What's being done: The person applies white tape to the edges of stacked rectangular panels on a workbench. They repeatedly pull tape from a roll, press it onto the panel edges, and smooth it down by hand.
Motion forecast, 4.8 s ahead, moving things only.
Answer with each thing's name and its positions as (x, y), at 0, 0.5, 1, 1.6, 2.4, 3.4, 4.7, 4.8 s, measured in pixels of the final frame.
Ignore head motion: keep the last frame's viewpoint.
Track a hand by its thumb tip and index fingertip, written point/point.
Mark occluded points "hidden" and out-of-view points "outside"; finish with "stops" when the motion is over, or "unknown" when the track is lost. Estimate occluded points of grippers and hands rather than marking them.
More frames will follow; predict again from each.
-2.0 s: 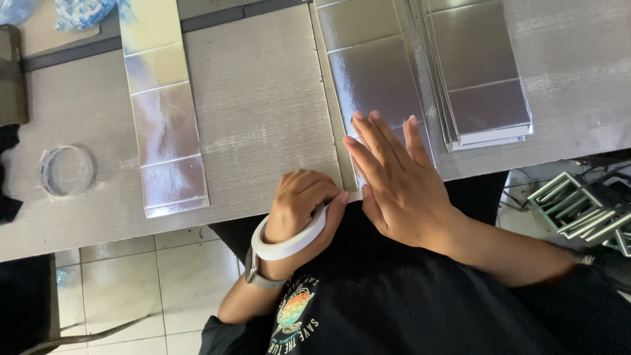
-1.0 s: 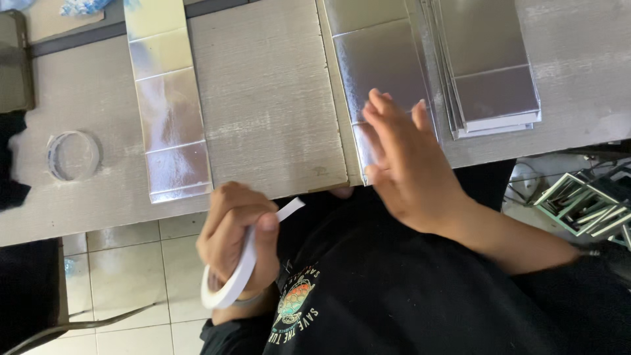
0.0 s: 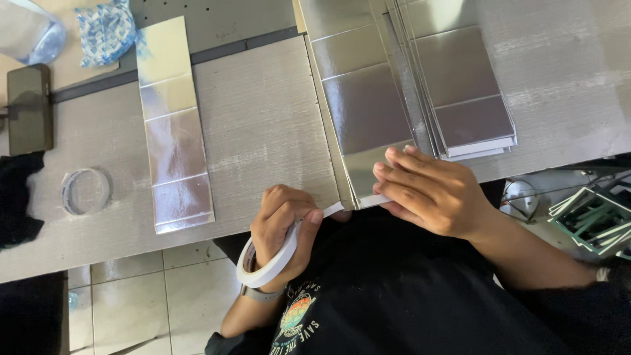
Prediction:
white tape roll: (268, 254) (280, 252) (299, 242) (310, 242) (298, 245) (304, 229) (299, 232) (299, 233)
creased silver panel: (361, 87) (414, 58) (454, 57) stops
left hand: (317, 208)/(315, 217) (349, 222)/(329, 208) (364, 210)/(344, 191) (359, 199)/(353, 176) (368, 210)/(341, 184) (366, 200)/(360, 182) (356, 191)/(353, 199) (356, 190)/(353, 200)
right hand: (378, 200)/(379, 186) (461, 173)/(455, 165) (445, 172)/(449, 146) (418, 192)/(425, 174) (424, 192)/(429, 167) (433, 170)/(441, 183) (411, 173)/(427, 183) (411, 173)/(426, 183)

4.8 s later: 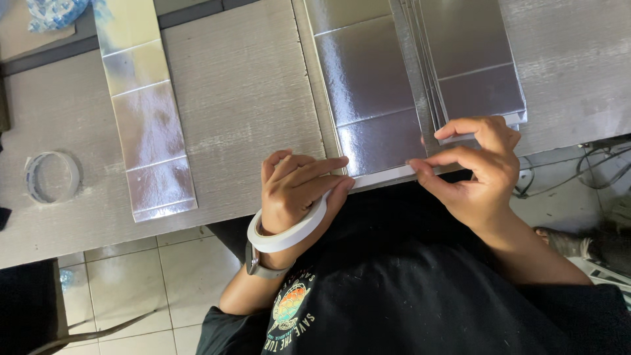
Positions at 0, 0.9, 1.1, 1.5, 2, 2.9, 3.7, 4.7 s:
white tape roll: (287, 223) (291, 228) (289, 228) (283, 237) (238, 282) (280, 262) (303, 264) (297, 226)
creased silver panel: (361, 57) (361, 57) (361, 57) (361, 57) (361, 57) (464, 8) (470, 19) (470, 19)
left hand: (350, 175)/(346, 186) (348, 175)/(344, 186) (342, 180)/(343, 187) (335, 181)/(327, 193) (293, 215)/(291, 222) (349, 212)/(338, 222) (394, 264)/(383, 226) (361, 181)/(357, 181)
right hand: (411, 154)/(427, 166) (378, 167)/(385, 129) (353, 176)/(337, 139) (351, 169)/(321, 134) (354, 201)/(355, 121) (498, 120)/(467, 128) (401, 246)/(404, 237) (414, 159)/(434, 172)

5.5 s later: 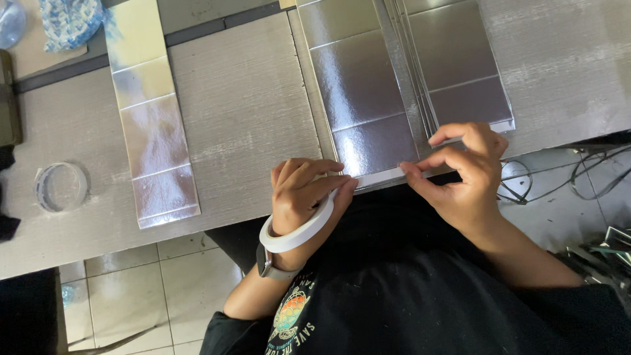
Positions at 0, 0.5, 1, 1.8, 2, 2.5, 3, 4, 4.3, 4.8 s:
white tape roll: (297, 222) (298, 228) (279, 232) (258, 267) (281, 260) (290, 232) (283, 234) (283, 225) (286, 227) (288, 228)
creased silver panel: (353, 63) (353, 63) (353, 63) (341, 68) (411, 41) (458, 26) stops
creased silver panel: hidden hidden hidden hidden (362, 64) (362, 64) (362, 64) (386, 45) (365, 48) (350, 53)
left hand: (353, 183)/(349, 182) (351, 184)/(349, 186) (329, 186)/(327, 192) (320, 218)/(318, 221) (347, 216)/(343, 222) (355, 192)/(337, 171) (351, 191)/(328, 173) (342, 182)/(327, 171) (348, 184)/(332, 173) (346, 183)/(335, 176)
right hand: (403, 161)/(422, 175) (370, 166)/(356, 138) (348, 177)/(322, 133) (372, 195)/(358, 166) (439, 151)/(446, 151) (425, 173)/(438, 131) (380, 197)/(381, 146) (442, 161)/(458, 98) (416, 175)/(422, 118) (408, 167)/(400, 131)

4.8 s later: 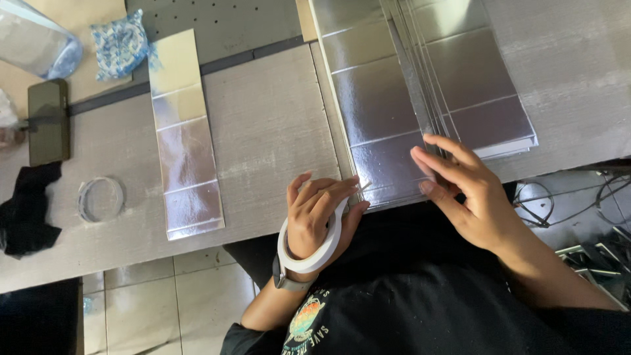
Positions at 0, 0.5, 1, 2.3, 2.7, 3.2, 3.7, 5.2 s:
white tape roll: (310, 241) (324, 253) (321, 247) (310, 234) (312, 234) (303, 232) (271, 259) (295, 229)
creased silver panel: (371, 83) (371, 93) (371, 93) (371, 93) (371, 93) (371, 93) (371, 93) (461, 50)
left hand: (365, 199)/(355, 193) (393, 226)/(383, 207) (387, 240)/(365, 193) (362, 193)/(362, 196) (363, 192)/(362, 197) (359, 201)/(351, 198) (307, 197)/(307, 203) (333, 178)/(328, 185)
right hand: (425, 186)/(416, 151) (406, 210)/(411, 201) (438, 201)/(441, 207) (417, 175)/(433, 178) (426, 166)/(458, 147) (363, 185)/(341, 148) (363, 193)/(361, 141) (477, 146)/(466, 137)

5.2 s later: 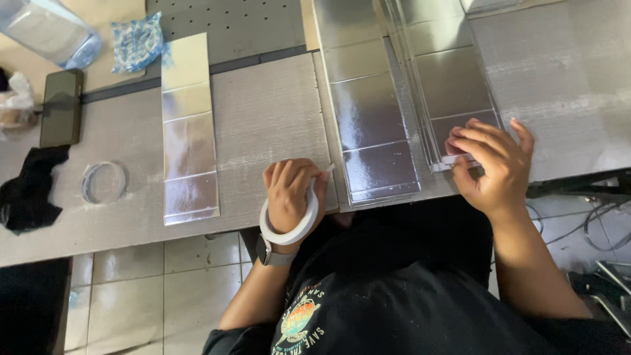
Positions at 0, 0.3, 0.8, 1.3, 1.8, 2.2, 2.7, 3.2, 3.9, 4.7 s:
white tape roll: (289, 216) (289, 216) (289, 218) (317, 246) (300, 244) (305, 232) (306, 229) (305, 228) (307, 230) (289, 227)
creased silver panel: (448, 65) (445, 63) (448, 76) (434, 84) stops
left hand: (327, 172)/(322, 178) (327, 172)/(323, 179) (329, 175)/(322, 180) (387, 233)/(376, 214) (359, 216)/(355, 217) (364, 206)/(358, 203) (358, 191)/(355, 195) (357, 192)/(354, 197) (358, 192)/(355, 197) (350, 210)/(343, 195)
right hand: (460, 153)/(451, 144) (461, 152)/(455, 145) (452, 147)/(457, 140) (392, 216)/(400, 211) (419, 207)/(424, 210) (419, 182)/(433, 195) (406, 178)/(422, 190) (404, 180)/(420, 192) (405, 182)/(441, 191) (354, 188)/(346, 148)

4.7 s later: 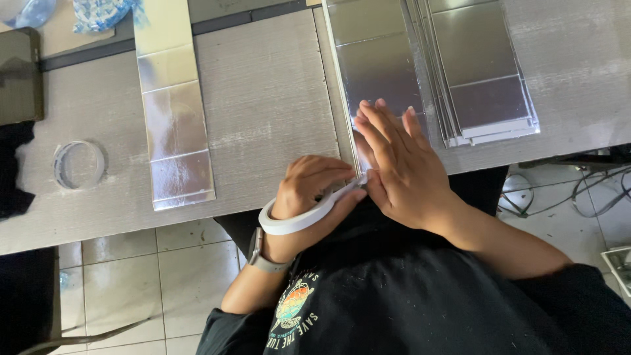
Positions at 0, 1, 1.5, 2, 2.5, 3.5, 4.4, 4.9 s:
white tape roll: (296, 213) (298, 251) (306, 239) (309, 234) (310, 233) (308, 220) (311, 219) (321, 228)
creased silver panel: (377, 61) (378, 55) (436, 28) outside (489, 8) outside stops
creased silver panel: hidden hidden (378, 57) (378, 57) (378, 57) (433, 36) (376, 50) (380, 49)
left hand: (364, 192)/(355, 176) (369, 224)/(357, 209) (379, 216)/(365, 205) (377, 207)/(368, 203) (377, 203)/(368, 201) (366, 183)/(353, 173) (375, 183)/(355, 164) (401, 209)/(382, 183)
right hand: (367, 168)/(359, 121) (381, 190)/(377, 139) (500, 105)/(488, 122) (608, 91)/outside (506, 108)/(492, 107) (491, 137)/(521, 105) (410, 164)/(430, 138) (412, 191)/(414, 163)

